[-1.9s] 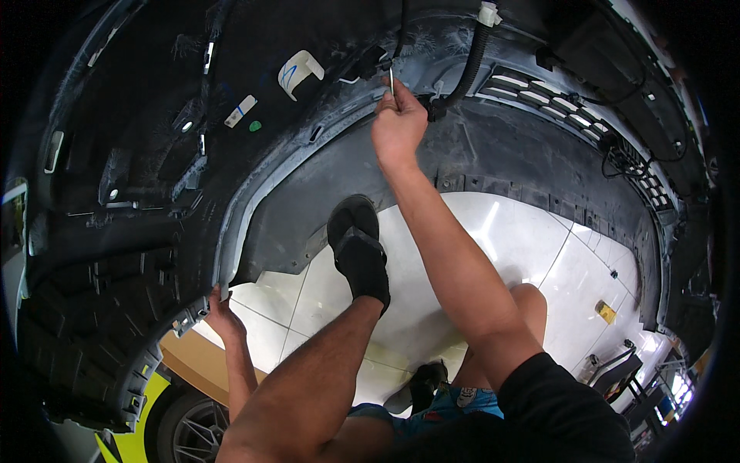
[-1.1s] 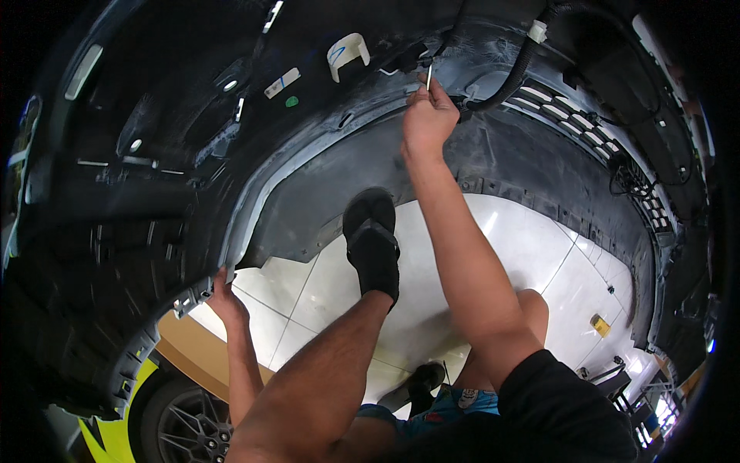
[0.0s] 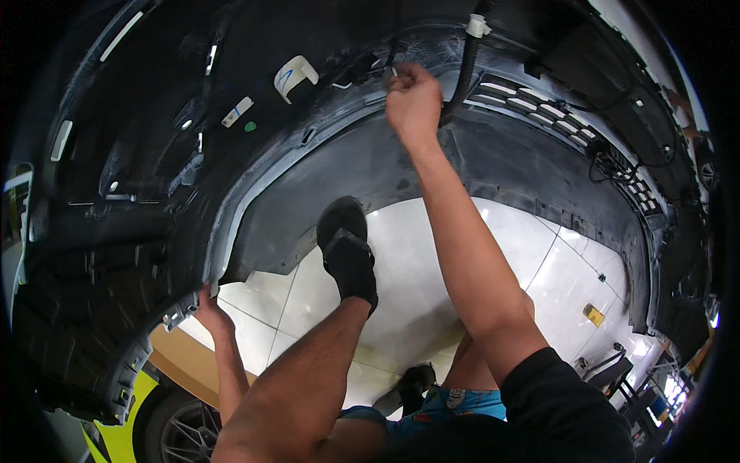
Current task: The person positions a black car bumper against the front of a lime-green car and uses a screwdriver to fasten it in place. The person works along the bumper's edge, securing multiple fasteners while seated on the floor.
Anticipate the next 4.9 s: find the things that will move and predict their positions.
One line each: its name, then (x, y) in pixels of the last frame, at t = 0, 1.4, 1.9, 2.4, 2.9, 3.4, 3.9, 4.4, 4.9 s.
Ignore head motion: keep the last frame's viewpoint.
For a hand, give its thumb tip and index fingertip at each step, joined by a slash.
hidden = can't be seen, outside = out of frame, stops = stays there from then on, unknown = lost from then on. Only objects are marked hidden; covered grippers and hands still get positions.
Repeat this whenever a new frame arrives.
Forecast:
slim metal screwdriver: (395, 74) (408, 183) (452, 253) (418, 228) (420, 233) (460, 201) (442, 177) (440, 201) (434, 205)
left hand: (206, 285)/(192, 277) (202, 283)/(201, 275) (207, 292)/(208, 284) (208, 297)/(210, 287) (203, 285)/(207, 272) (200, 276)/(201, 268) (211, 282)/(208, 284) (203, 276)/(203, 267) (209, 274)/(202, 272)
right hand: (398, 81)/(399, 71) (384, 141)/(387, 162) (442, 249)/(442, 249) (407, 229)/(405, 228) (410, 196)/(406, 199) (458, 199)/(452, 181) (450, 172)/(440, 159) (439, 191)/(427, 180) (436, 208)/(426, 195)

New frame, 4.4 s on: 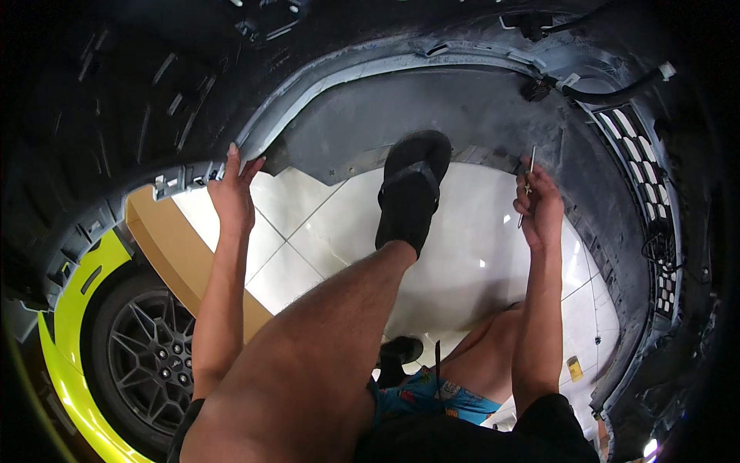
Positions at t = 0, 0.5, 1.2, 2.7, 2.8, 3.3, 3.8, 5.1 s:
slim metal screwdriver: (527, 186) (517, 188) (513, 170) (528, 53) (523, 50) (495, 35) (511, 18) outside
left hand: (232, 147)/(235, 139) (238, 149)/(229, 146) (226, 156)/(234, 164) (211, 155)/(220, 149) (213, 154)/(221, 149) (215, 154)/(223, 148) (215, 154)/(226, 150) (217, 155)/(229, 154)
right hand: (533, 176)/(524, 159) (518, 191)/(512, 173) (518, 159)/(505, 143) (548, 35)/(530, 29) (545, 36)/(535, 35) (502, 9)/(495, 15) (508, 4)/(507, 14) outside

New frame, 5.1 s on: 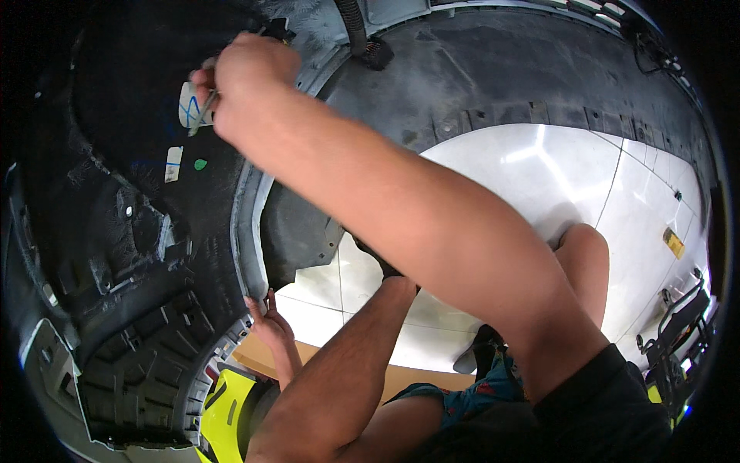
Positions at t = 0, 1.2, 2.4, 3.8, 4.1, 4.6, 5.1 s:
slim metal screwdriver: (206, 109) (275, 50) (303, 39) (303, 32) (299, 71) (313, 76) (494, 210)
black wiring harness with white tape: (349, 16) (349, 16) outside outside outside outside outside
left hand: (244, 302)/(253, 292) (245, 301)/(254, 292) (244, 300)/(254, 290) (262, 307)/(261, 295) (248, 293)/(249, 276) (257, 243)/(266, 218) (260, 166)/(270, 139)
right hand: (237, 44)/(230, 48) (268, 56)/(271, 62) (267, 38)/(287, 63) (269, 36)/(275, 42) (251, 39)/(261, 44) (266, 45)/(269, 45) (470, 174)/(451, 169)

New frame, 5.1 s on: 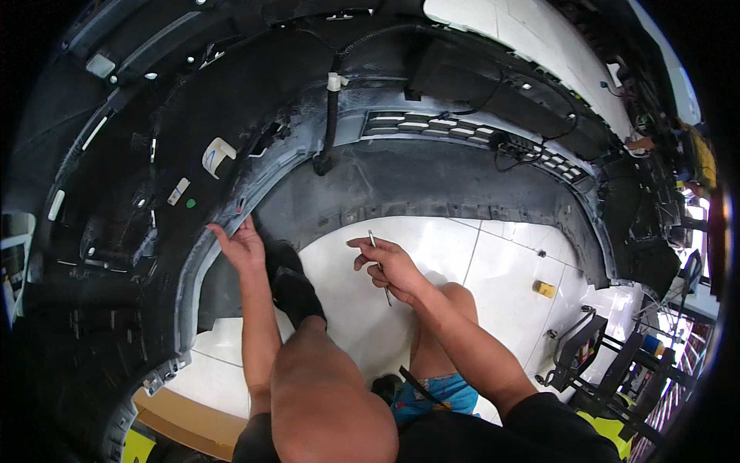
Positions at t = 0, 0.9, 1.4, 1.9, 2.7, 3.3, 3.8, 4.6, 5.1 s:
slim metal screwdriver: (380, 267) (356, 97) (352, 97) (350, 89) (352, 121) (353, 126) (354, 130) (364, 126) (378, 84)
right hand: (366, 244)/(352, 243) (356, 102)/(357, 93) (347, 99)/(347, 89) (355, 97)/(353, 82) (344, 97)/(341, 81) (340, 82)/(337, 86) (339, 69)/(329, 67) (350, 88)/(342, 88) (349, 85)/(373, 90)

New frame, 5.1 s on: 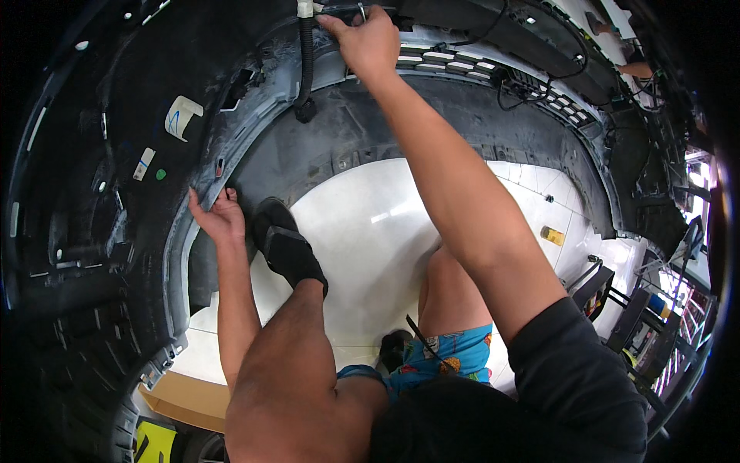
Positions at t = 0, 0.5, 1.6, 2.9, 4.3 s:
slim metal screwdriver: (363, 16) hidden outside hidden outside
black wiring harness with white tape: (305, 9) (293, 24) (310, 16) (310, 16) (331, 15)
left hand: (191, 190)/(199, 175) (193, 191)/(201, 176) (192, 189)/(202, 176) (275, 91)/(255, 81) (243, 90)/(256, 86)
right hand: (329, 19)/(358, 23) (317, 10)/(346, 8) outside outside outside

